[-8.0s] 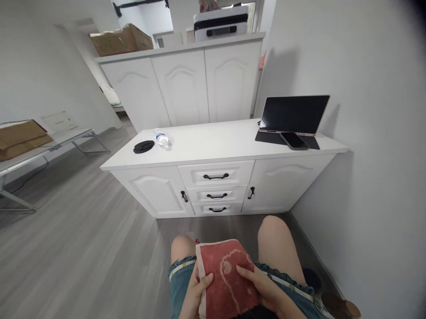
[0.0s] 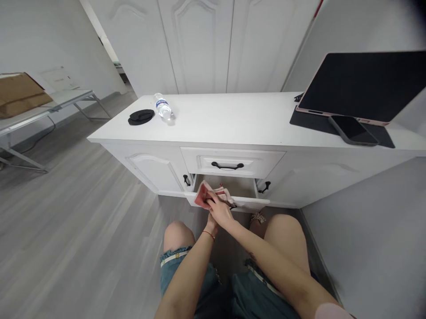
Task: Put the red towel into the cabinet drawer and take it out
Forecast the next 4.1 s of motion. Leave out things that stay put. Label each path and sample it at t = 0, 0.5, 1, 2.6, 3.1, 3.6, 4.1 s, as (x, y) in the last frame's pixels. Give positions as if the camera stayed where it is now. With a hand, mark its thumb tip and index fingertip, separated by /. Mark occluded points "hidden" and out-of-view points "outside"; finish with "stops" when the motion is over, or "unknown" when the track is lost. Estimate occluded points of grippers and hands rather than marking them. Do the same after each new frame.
red patterned towel: (209, 195) (216, 201) (223, 208) (203, 212) (199, 205) (226, 206) (256, 209)

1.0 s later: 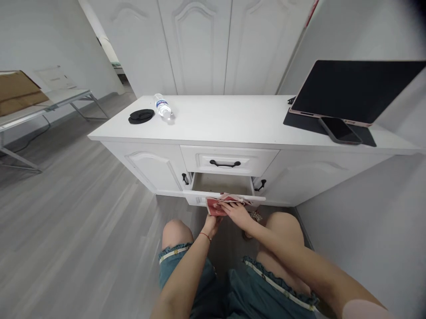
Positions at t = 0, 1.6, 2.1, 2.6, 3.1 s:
red patterned towel: (220, 205) (201, 209) (197, 202) (224, 202) (252, 205)
left hand: (221, 211)/(220, 207) (204, 229)/(203, 229) (207, 236)/(206, 235) (211, 225)/(209, 225) (221, 202)/(218, 203)
right hand: (228, 212)/(218, 205) (206, 207)/(207, 204) (205, 204)/(203, 196) (235, 207)/(230, 197) (263, 207)/(258, 202)

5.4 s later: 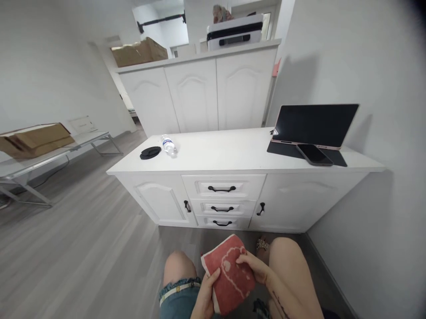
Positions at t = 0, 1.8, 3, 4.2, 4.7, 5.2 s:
red patterned towel: (229, 273) (228, 236) (244, 240) (247, 193) (204, 210) hidden
white drawer with black handle: (222, 186) (222, 186) (222, 185) (226, 232) stops
left hand: (219, 268)/(221, 261) (223, 226)/(224, 222) (216, 187)/(216, 188) (219, 237)/(217, 237) (217, 237)/(218, 240) (217, 237)/(218, 241)
right hand: (236, 261)/(235, 257) (229, 233)/(228, 229) (244, 236)/(241, 233) (244, 189)/(243, 187) (210, 212)/(212, 215) unknown

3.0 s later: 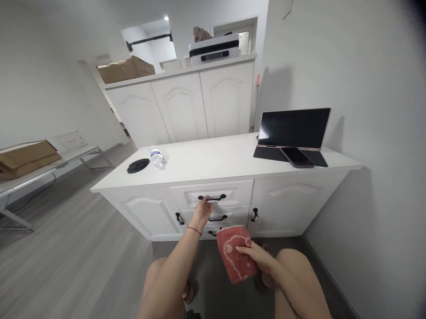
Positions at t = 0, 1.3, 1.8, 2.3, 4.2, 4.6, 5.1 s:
red patterned towel: (236, 253) (232, 203) (194, 223) hidden hidden (225, 224) (205, 229)
white drawer with black handle: (212, 194) (217, 245) stops
left hand: (206, 197)/(206, 198) (208, 252)/(208, 252) stops
right hand: (236, 248)/(234, 244) (229, 198)/(229, 196) (200, 224)/(203, 227) unknown

